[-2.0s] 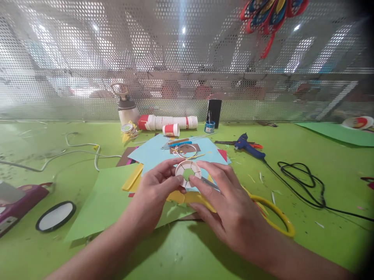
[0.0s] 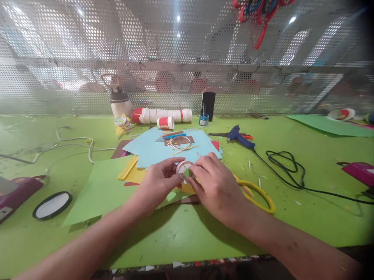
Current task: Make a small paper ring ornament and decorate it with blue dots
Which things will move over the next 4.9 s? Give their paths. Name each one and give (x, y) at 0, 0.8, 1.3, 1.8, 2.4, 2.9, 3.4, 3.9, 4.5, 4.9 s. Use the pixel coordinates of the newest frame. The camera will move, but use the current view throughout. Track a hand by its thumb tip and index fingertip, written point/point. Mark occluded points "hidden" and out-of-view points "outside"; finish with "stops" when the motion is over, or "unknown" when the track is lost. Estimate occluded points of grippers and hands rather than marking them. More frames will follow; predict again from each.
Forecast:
white segmented paper cup ring: (185, 172) (186, 173) (184, 170) (185, 171) (184, 165) (183, 162) (182, 161) (181, 159) (184, 165) (183, 167)
small green paper circle: (187, 173) (187, 176) hidden hidden (182, 164) (181, 159) (180, 159) (177, 156) (181, 160) (181, 162)
blue hot glue gun: (235, 134) (235, 134) (235, 134) (235, 134) (235, 134) (235, 133) (249, 120) (225, 148) (217, 157) (216, 156)
left hand: (190, 175)/(189, 163) (189, 176)/(187, 160) (187, 170)/(181, 167) (187, 167)/(186, 176) (182, 163)/(178, 170) (183, 160)/(181, 168) (181, 159)/(179, 166) (177, 156)/(174, 162) (181, 160)/(179, 166) (181, 161)/(179, 168)
right hand: (190, 174)/(189, 176) (191, 178)/(190, 185) (197, 166)/(192, 169) (192, 174)/(185, 173) (234, 130)/(235, 129) (236, 140)/(238, 134) (241, 127)/(243, 124) (228, 158)/(227, 169) (219, 166)/(213, 169) (219, 166)/(227, 178)

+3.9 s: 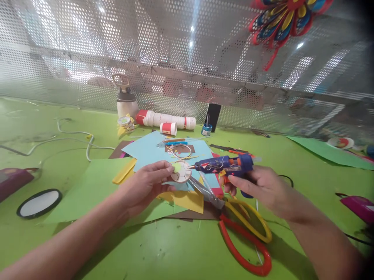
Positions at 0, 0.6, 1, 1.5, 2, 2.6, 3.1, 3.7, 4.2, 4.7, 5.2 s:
white segmented paper cup ring: (181, 171) (183, 178) stops
small green paper circle: (177, 167) (181, 172) stops
blue hot glue gun: (227, 165) (217, 173) (217, 172) (217, 173) (217, 173) (218, 173) (218, 173) (218, 175) (218, 175) (225, 164) (246, 143)
left hand: (177, 167)/(174, 173) (181, 172)/(178, 178) stops
right hand: (229, 178)/(227, 188) (219, 184)/(212, 185) (220, 184)/(226, 197) (219, 184)/(218, 191) (220, 183)/(219, 189) (220, 184)/(217, 188) (218, 184)/(215, 188) (219, 186)/(215, 189) (219, 186)/(213, 187) (224, 176)/(230, 191) (240, 149)/(243, 148)

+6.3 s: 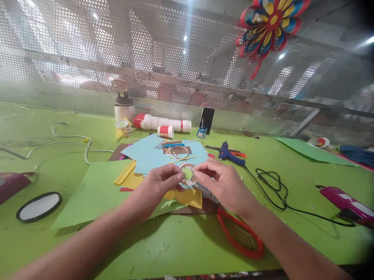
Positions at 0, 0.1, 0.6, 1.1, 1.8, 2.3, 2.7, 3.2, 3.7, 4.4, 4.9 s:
white segmented paper cup ring: (187, 175) (188, 175) (188, 176) (186, 175) (189, 178) (188, 178) (189, 180) (189, 182) (188, 184) stops
small green paper circle: (188, 174) (188, 174) (188, 175) (193, 173) (190, 179) (191, 179) (190, 182) (190, 185) stops
left hand: (187, 174)/(185, 181) (189, 175)/(185, 182) (190, 179)/(187, 183) (188, 176)/(186, 161) (192, 179)/(192, 168) (193, 180)/(191, 169) (190, 181)/(189, 169) (189, 181)/(189, 171) (190, 183)/(191, 174) stops
right hand: (196, 173)/(193, 177) (195, 176)/(192, 178) (195, 179)/(194, 183) (199, 178)/(198, 182) (197, 181)/(195, 188) (198, 180)/(196, 187) (197, 182)/(196, 190) (197, 184)/(195, 192) (196, 185)/(196, 193) stops

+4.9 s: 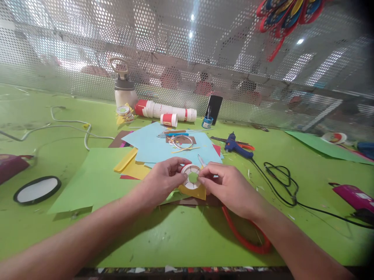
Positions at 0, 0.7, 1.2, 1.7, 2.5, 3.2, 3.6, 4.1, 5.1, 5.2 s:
right hand: (200, 178)/(200, 186) (201, 178)/(199, 186) (201, 179)/(198, 186) (200, 180)/(197, 187) (200, 180)/(197, 186) (200, 181)/(197, 187) (200, 181)/(202, 186) (201, 176)/(207, 181) (197, 180)/(202, 175) (195, 181)/(202, 175)

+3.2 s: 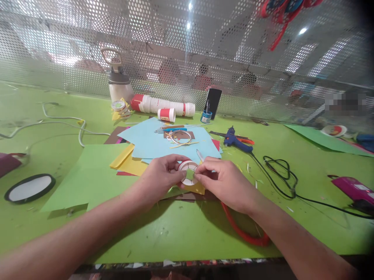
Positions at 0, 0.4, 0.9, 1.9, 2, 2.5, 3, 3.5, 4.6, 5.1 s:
left hand: (194, 173)/(192, 162) (193, 171)/(191, 162) (192, 169)/(191, 162) (194, 170)/(194, 163) (194, 170)/(195, 163) (195, 172)/(196, 164) (194, 179)/(198, 164) (194, 179)/(199, 166) (194, 183)/(200, 169) (193, 183)/(201, 168)
right hand: (198, 176)/(195, 182) (198, 176)/(200, 181) (199, 170)/(205, 176) (195, 175)/(200, 170) (193, 176)/(200, 170) (189, 175)/(202, 170) (188, 174)/(201, 170) (188, 175)/(200, 173) (193, 177)/(201, 174) (191, 178)/(201, 174)

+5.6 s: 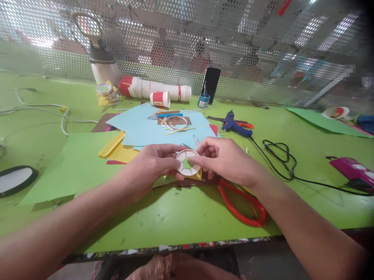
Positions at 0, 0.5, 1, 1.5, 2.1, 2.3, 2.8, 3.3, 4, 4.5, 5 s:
left hand: (189, 165)/(197, 152) (188, 162)/(195, 149) (190, 159)/(193, 147) (190, 161)/(193, 148) (189, 162)/(196, 147) (190, 161)/(196, 146) (190, 161)/(193, 147) (192, 157)/(190, 147) (193, 156)/(192, 148) (189, 157)/(193, 148) (194, 160)/(192, 149)
right hand: (187, 160)/(197, 158) (194, 154)/(200, 154) (188, 163)/(195, 159) (186, 163)/(195, 160) (184, 161)/(194, 160) (185, 160)/(193, 160) (186, 160)/(193, 162) (185, 159)/(189, 162) (186, 159)/(192, 164) (189, 151)/(195, 163) (189, 159)/(191, 164)

